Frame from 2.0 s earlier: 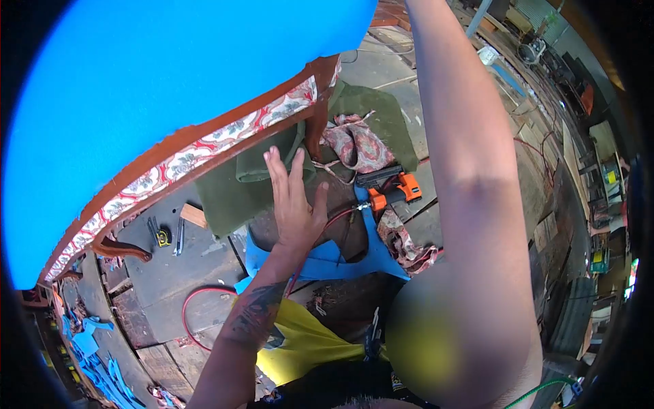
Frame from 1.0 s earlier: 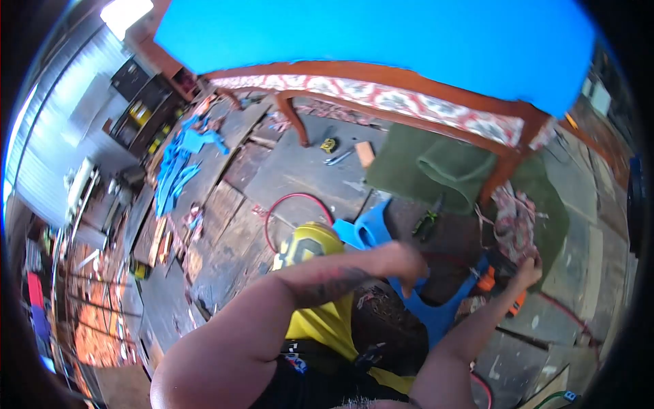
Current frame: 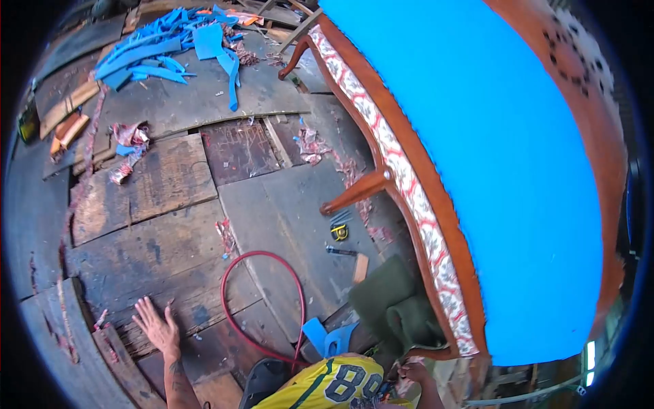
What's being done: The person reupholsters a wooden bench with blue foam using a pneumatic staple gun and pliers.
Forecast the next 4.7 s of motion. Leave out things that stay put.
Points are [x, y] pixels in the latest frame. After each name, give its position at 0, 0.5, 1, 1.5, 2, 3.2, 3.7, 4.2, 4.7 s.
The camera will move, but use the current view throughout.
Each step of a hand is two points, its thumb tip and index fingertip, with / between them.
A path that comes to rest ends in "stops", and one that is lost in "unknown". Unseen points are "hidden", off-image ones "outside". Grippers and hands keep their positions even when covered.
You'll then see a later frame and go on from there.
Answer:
orange pneumatic staple gun: [384, 404] [384, 404] [384, 404] [384, 404] [384, 404] [415, 403] [459, 379] [466, 374] [465, 372]
left hand: [163, 309]/[143, 298] [163, 307]/[141, 295] [198, 315]/[176, 301] [366, 313]/[388, 295] [490, 357]/[496, 366] [483, 351]/[487, 352] stops
right hand: [397, 370]/[399, 371] [393, 313]/[397, 312] [414, 357]/[415, 353] [400, 398]/[401, 399] outside [417, 398]/[415, 399] [450, 378]/[459, 377] [457, 374]/[464, 373] [454, 370]/[465, 369]

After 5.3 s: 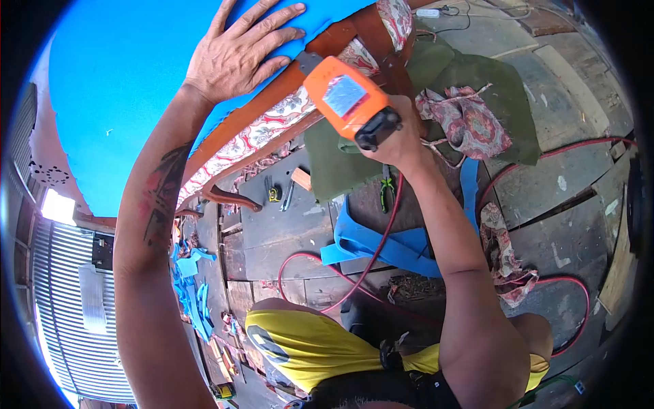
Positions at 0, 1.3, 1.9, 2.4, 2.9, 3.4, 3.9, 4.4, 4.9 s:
orange pneumatic staple gun: [350, 102] [333, 105] [325, 100] [316, 123] [311, 113] [307, 124] [300, 123] [292, 123] [290, 133]
left hand: [286, 59]/[293, 33] [283, 52]/[293, 31] [285, 52]/[294, 30] [276, 64]/[294, 35] [271, 64]/[291, 33] [267, 69]/[290, 38] [260, 76]/[279, 45] [260, 74]/[280, 44] [252, 82]/[261, 41]
right hand: [345, 126]/[343, 85] [329, 135]/[332, 91] [321, 132]/[324, 93] [311, 152]/[317, 107] [306, 144]/[312, 100] [301, 150]/[309, 109] [299, 162]/[300, 108] [293, 148]/[296, 108] [290, 160]/[294, 113]

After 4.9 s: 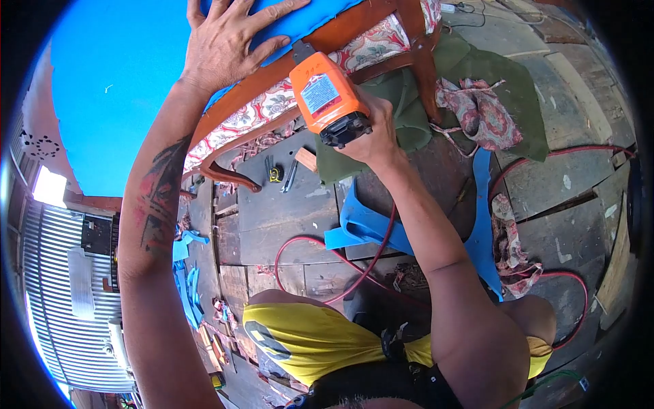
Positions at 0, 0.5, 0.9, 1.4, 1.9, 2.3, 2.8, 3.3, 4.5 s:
orange pneumatic staple gun: [328, 98] [321, 95] [322, 101] [310, 103] [308, 104] [310, 110] [298, 110] [300, 116] [418, 129]
left hand: [288, 40]/outside [286, 44]/outside [282, 43]/outside [272, 53]/[295, 4] unknown
right hand: [319, 130]/[332, 78] [316, 133]/[327, 80] [314, 132]/[326, 90] [309, 131]/[317, 96] [301, 136]/[312, 92] [300, 141]/[314, 97] [292, 142]/[303, 100] [289, 145]/[302, 105] [388, 144]/[418, 128]

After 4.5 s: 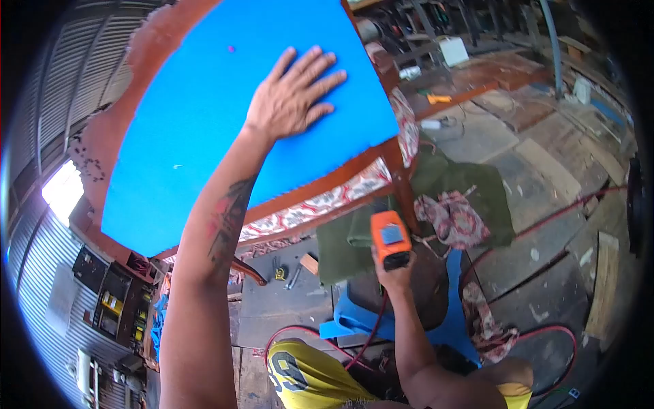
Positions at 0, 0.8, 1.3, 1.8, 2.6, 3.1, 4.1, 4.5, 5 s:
orange pneumatic staple gun: [390, 240] [455, 107] outside outside outside outside outside outside outside
left hand: [328, 110]/[343, 78] outside outside outside outside outside outside outside outside
right hand: [370, 251]/[390, 239] [429, 148]/[422, 135] [352, 35]/[348, 22] outside outside outside [263, 7]/[271, 5] [251, 10]/[260, 9] [252, 13]/[259, 10]

